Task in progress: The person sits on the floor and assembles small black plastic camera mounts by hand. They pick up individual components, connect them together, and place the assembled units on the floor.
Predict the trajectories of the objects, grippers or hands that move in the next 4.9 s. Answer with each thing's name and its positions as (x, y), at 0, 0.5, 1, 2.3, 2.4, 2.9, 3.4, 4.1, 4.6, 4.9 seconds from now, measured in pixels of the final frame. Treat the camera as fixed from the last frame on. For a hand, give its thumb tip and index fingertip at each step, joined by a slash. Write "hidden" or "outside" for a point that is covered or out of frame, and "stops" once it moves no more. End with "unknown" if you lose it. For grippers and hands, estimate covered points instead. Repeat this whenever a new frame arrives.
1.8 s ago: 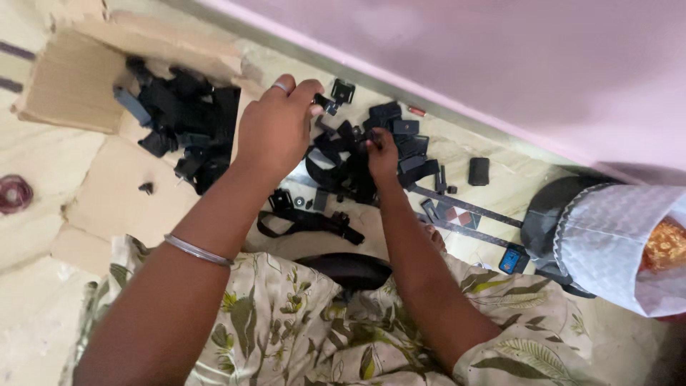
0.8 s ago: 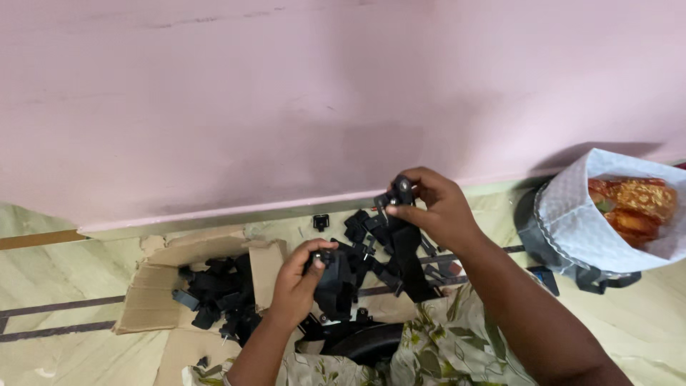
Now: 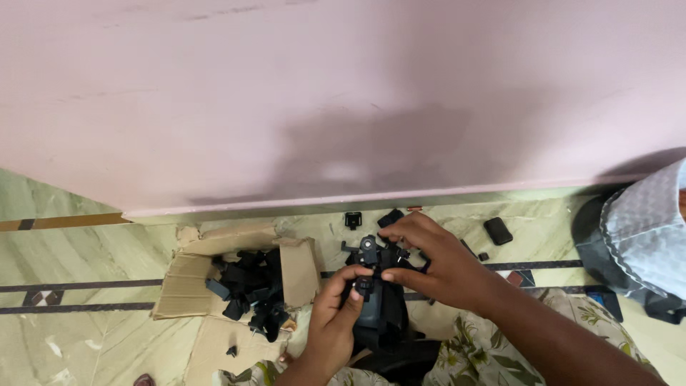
black strap with camera mount: (370, 305) (364, 322) (354, 316) (356, 325) (356, 326) (349, 315) (352, 301) (350, 301) (354, 308) (345, 307)
black plastic mount with thumbscrew: (375, 253) (388, 281) (376, 276) (382, 293) (382, 294) (371, 287) (374, 267) (382, 264) (375, 271) (371, 270)
left hand: (360, 287)/(370, 275) (355, 306)/(368, 295) (341, 296)/(357, 284) (349, 311)/(365, 301) (348, 308)/(365, 300) (345, 303)/(359, 292) (346, 286)/(359, 276) (344, 285)/(355, 272) (347, 291)/(357, 277) (338, 292)/(349, 278)
right hand: (385, 279)/(379, 236) (395, 265)/(377, 258) (381, 289)/(371, 263) (400, 303)/(389, 260) (399, 298)/(386, 257) (379, 309)/(374, 275) (386, 280)/(370, 253) (382, 268)/(376, 249) (374, 289)/(374, 261) (380, 272)/(366, 251)

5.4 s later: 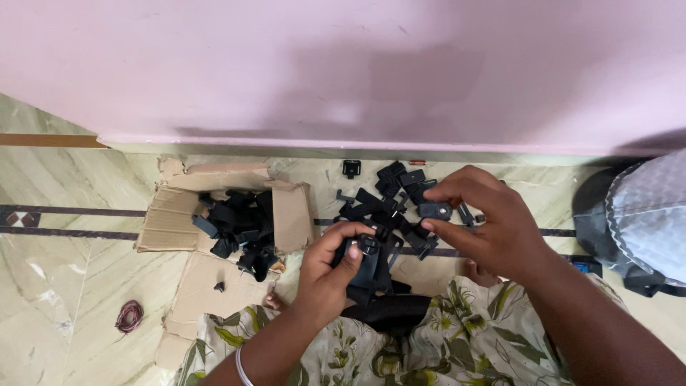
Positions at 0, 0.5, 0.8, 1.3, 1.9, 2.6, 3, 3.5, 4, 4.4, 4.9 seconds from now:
black strap with camera mount: (364, 262) (364, 250) (366, 264) (373, 282) (355, 240) (372, 253) (369, 249) (374, 241) (377, 252) (375, 246) (371, 237)
black plastic mount with thumbscrew: (434, 211) (427, 215) (423, 222) (393, 235) (394, 238) (396, 243) (401, 228) (395, 226) (408, 221) (388, 224) (390, 217)
left hand: (361, 246)/(370, 234) (358, 235)/(371, 225) (360, 249)/(374, 240) (367, 269)/(385, 263) (352, 223)/(359, 212) (372, 255)/(377, 233) (377, 246)/(376, 228) (379, 233)/(378, 216) (387, 241)/(388, 225) (380, 236)/(381, 213) (382, 231)/(381, 210)
right hand: (426, 228)/(427, 201) (423, 232)/(409, 214) (428, 242)/(407, 217) (411, 253)/(399, 220) (393, 243)/(399, 209) (395, 253)/(393, 229) (413, 226)/(397, 204) (398, 229)/(389, 210) (410, 231)/(405, 206) (392, 235)/(382, 211) (389, 238)/(395, 211)

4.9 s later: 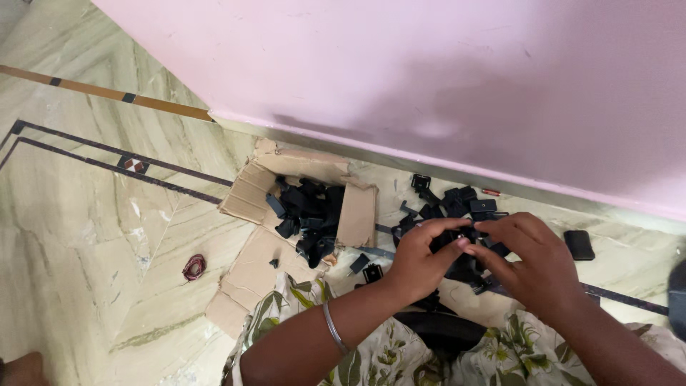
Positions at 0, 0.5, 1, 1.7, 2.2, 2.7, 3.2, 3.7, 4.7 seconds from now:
black strap with camera mount: (452, 247) (460, 252) (455, 250) (463, 240) (460, 238) (458, 233) (457, 235) (462, 241) (458, 233)
black plastic mount with thumbscrew: (476, 233) (487, 240) (479, 228) (484, 230) (487, 228) (482, 224) (478, 225) (482, 224) (480, 217)
right hand: (471, 252)/(482, 229) (480, 246)/(489, 229) (483, 239)/(489, 214) (480, 240)/(501, 214) (483, 242)/(509, 199) (484, 232)/(499, 196) (481, 228)/(495, 193) (482, 228)/(496, 202) (501, 224)/(495, 206)

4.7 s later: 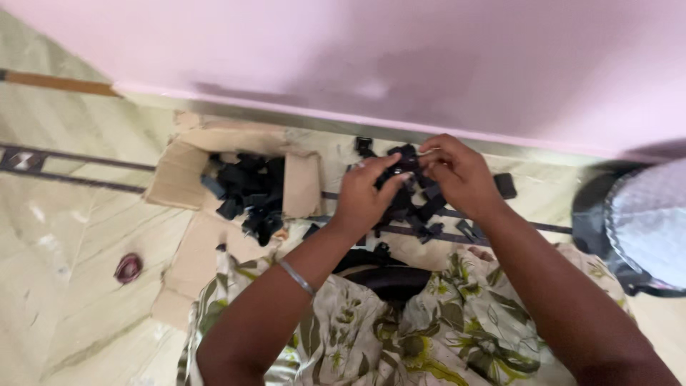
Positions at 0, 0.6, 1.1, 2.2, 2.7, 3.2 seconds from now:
right hand: (430, 165)/(423, 148) (416, 169)/(422, 151) (402, 185)/(416, 153) (410, 185)/(417, 146) (410, 181)/(415, 148) (404, 184)/(415, 162)

